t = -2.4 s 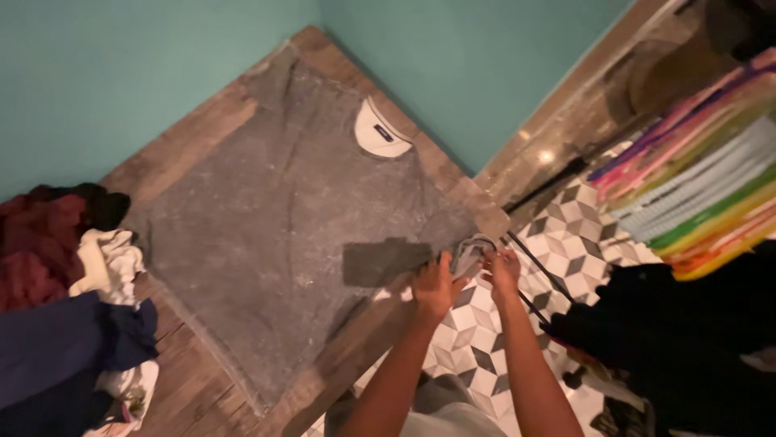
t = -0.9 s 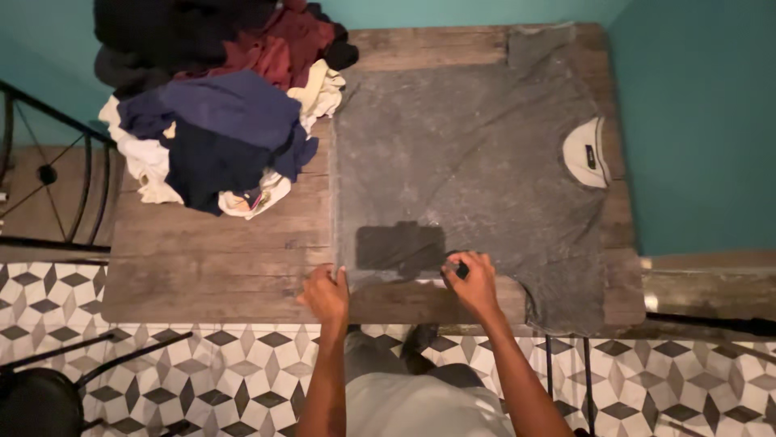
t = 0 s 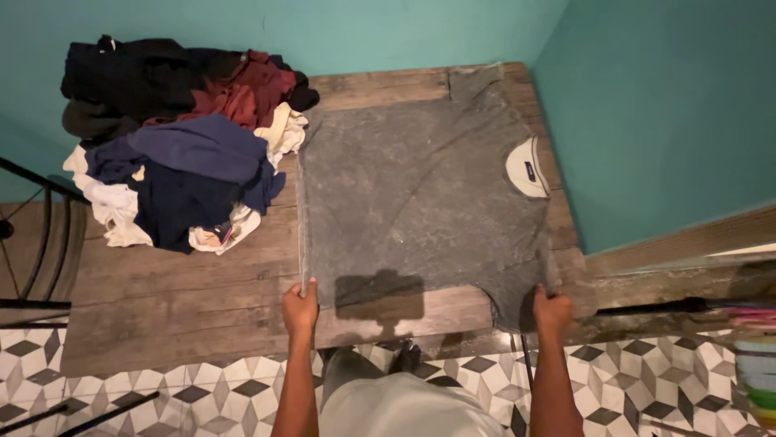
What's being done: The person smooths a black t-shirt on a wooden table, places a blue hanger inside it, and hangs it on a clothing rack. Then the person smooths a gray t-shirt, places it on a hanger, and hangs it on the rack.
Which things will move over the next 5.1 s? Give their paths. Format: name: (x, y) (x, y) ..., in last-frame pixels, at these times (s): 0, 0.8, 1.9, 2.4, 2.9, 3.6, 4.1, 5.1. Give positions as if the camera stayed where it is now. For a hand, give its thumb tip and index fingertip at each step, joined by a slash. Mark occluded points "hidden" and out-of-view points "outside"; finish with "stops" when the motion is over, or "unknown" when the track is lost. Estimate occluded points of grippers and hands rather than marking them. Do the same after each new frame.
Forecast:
left hand: (313, 280)/(308, 295) (308, 296)/(303, 313) (390, 255)/(377, 230) (422, 227)/(413, 200) (354, 176)/(320, 164) (411, 140)/(392, 122) (464, 139)/(462, 113) (464, 131)/(463, 106)
right hand: (539, 283)/(553, 293) (569, 301)/(575, 309) (449, 268)/(461, 240) (445, 228)/(458, 203) (436, 205)/(455, 176) (438, 198)/(455, 172) (440, 195)/(460, 170) (500, 83)/(510, 67)

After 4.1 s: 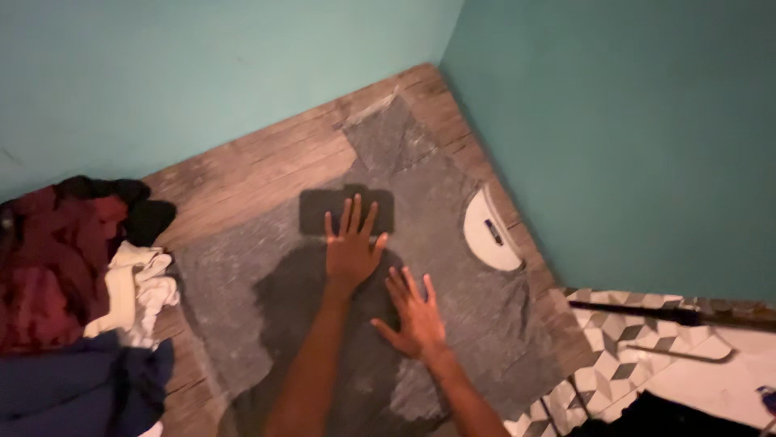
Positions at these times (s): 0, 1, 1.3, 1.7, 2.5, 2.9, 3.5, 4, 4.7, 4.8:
gray t-shirt: (364, 322) (364, 322) (364, 322) (364, 322) (365, 299) (356, 302) stops
left hand: (386, 234)/(374, 200) (381, 231)/(372, 197) (378, 226)/(370, 194) (364, 173)/(353, 161) (344, 98)/(337, 97) (410, 130)/(409, 100) (411, 109)/(399, 80) (402, 148)/(398, 113) (406, 188)/(401, 155) (407, 190)/(402, 156)
right hand: (373, 322)/(390, 277) (413, 145)/(420, 119) (411, 143)/(420, 112) (406, 146)/(423, 113) (405, 145)/(421, 111) (415, 142)/(430, 117) (411, 150)/(426, 117) (414, 144)/(427, 115) (453, 187)/(472, 158) (457, 195)/(480, 167)

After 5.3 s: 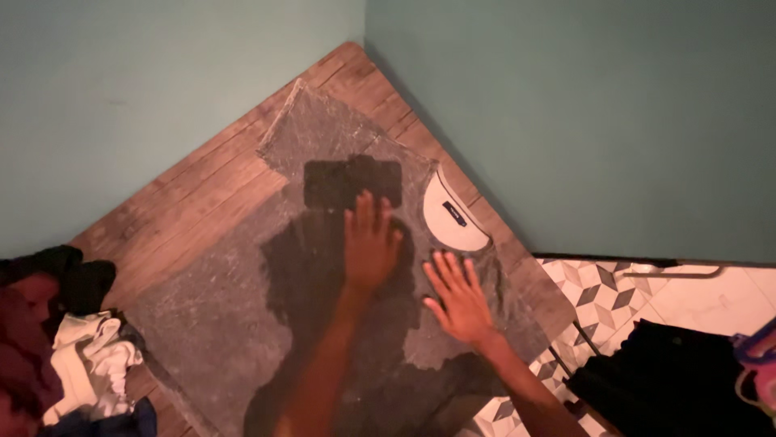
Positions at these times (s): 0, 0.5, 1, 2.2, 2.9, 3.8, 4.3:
gray t-shirt: (333, 297) (333, 297) (333, 297) (333, 297) (333, 297) (363, 315) (382, 316)
cream garment: (95, 362) (95, 362) (95, 362) (95, 362) (95, 362) (95, 362) (136, 314)
left hand: (398, 230)/(383, 200) (463, 355)/(457, 320) (455, 403)/(449, 370) outside outside (218, 434)/(210, 420) (173, 357)/(165, 338)
right hand: (428, 300)/(429, 263) (485, 302)/(499, 273) (497, 331)/(524, 308) outside/(445, 426) outside outside outside

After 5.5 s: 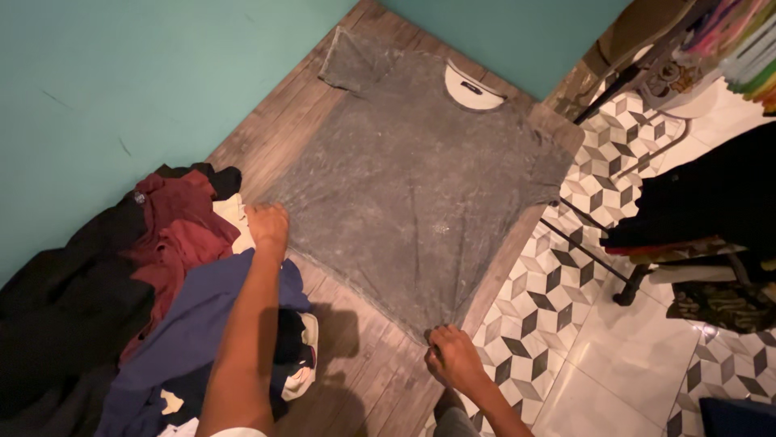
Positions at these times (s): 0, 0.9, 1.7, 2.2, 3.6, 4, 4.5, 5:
gray t-shirt: (412, 188) (382, 178) stops
left hand: (276, 214)/(273, 211) (419, 266)/(409, 267) (635, 355)/(638, 347) (686, 335)/(686, 327) outside outside outside outside
right hand: (433, 355)/(433, 346) (435, 338)/(435, 342) (659, 382)/(643, 378) (715, 389)/(698, 383) outside outside outside outside

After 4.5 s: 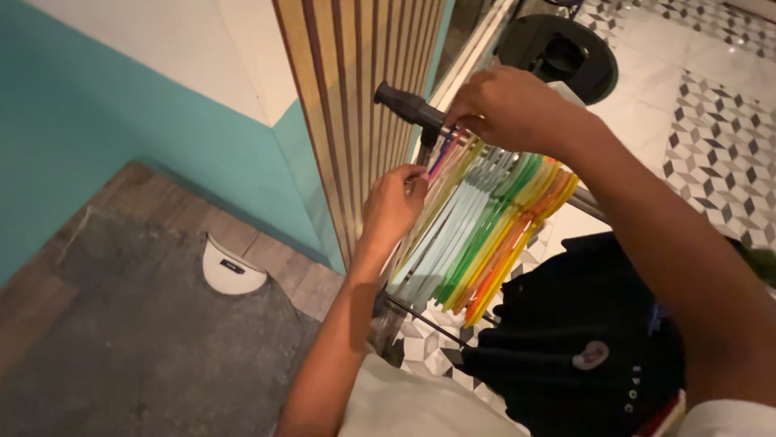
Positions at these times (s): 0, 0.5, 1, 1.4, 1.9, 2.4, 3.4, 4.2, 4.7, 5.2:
blue plastic hanger: (436, 164) (434, 157) (435, 154) (422, 164) (379, 237) (335, 347) outside outside (217, 323) (203, 296)
left hand: (423, 178)/(422, 172) (426, 174)/(423, 169) (434, 172)/(424, 166) (427, 182)/(413, 171) (394, 237)/(382, 214) (355, 340)/(348, 314) outside outside (219, 371)/(218, 356) (203, 338)/(204, 324)
right hand: (469, 128)/(453, 126) (461, 123)/(452, 120) (455, 120)/(447, 117) (440, 132)/(433, 129) (392, 213)/(384, 208) (337, 366)/(313, 362) outside outside (231, 377)/(244, 294) (228, 290)/(229, 291)

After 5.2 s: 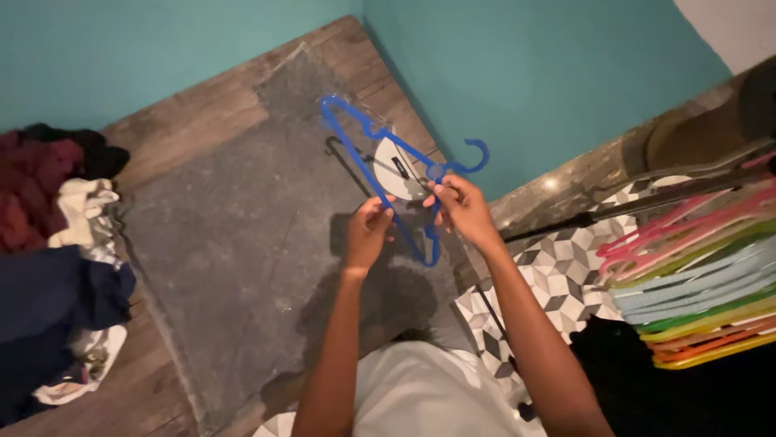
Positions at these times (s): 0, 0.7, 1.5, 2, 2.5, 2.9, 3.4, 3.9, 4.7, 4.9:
gray t-shirt: (267, 243) (289, 245) (295, 232) (298, 227) (296, 232) (297, 234) (294, 236) stops
blue plastic hanger: (403, 176) (413, 115) (421, 133) (421, 150) (421, 153) (416, 155) stops
left hand: (390, 212)/(393, 201) (423, 206)/(417, 194) (429, 196)/(426, 193) (428, 190)/(426, 187) (437, 203)/(428, 192) (431, 197)/(431, 190) (434, 193)/(427, 191) (385, 154)/(370, 140) (382, 123)/(378, 118) (378, 109)/(376, 109)
right hand: (439, 187)/(433, 188) (442, 128)/(438, 132) (448, 142)/(443, 145) (445, 154)/(440, 157) (442, 159)/(437, 162) (437, 158)/(432, 160) (441, 161)/(434, 165) (444, 167)/(439, 173) (437, 163)/(437, 185) (430, 169)/(431, 192)

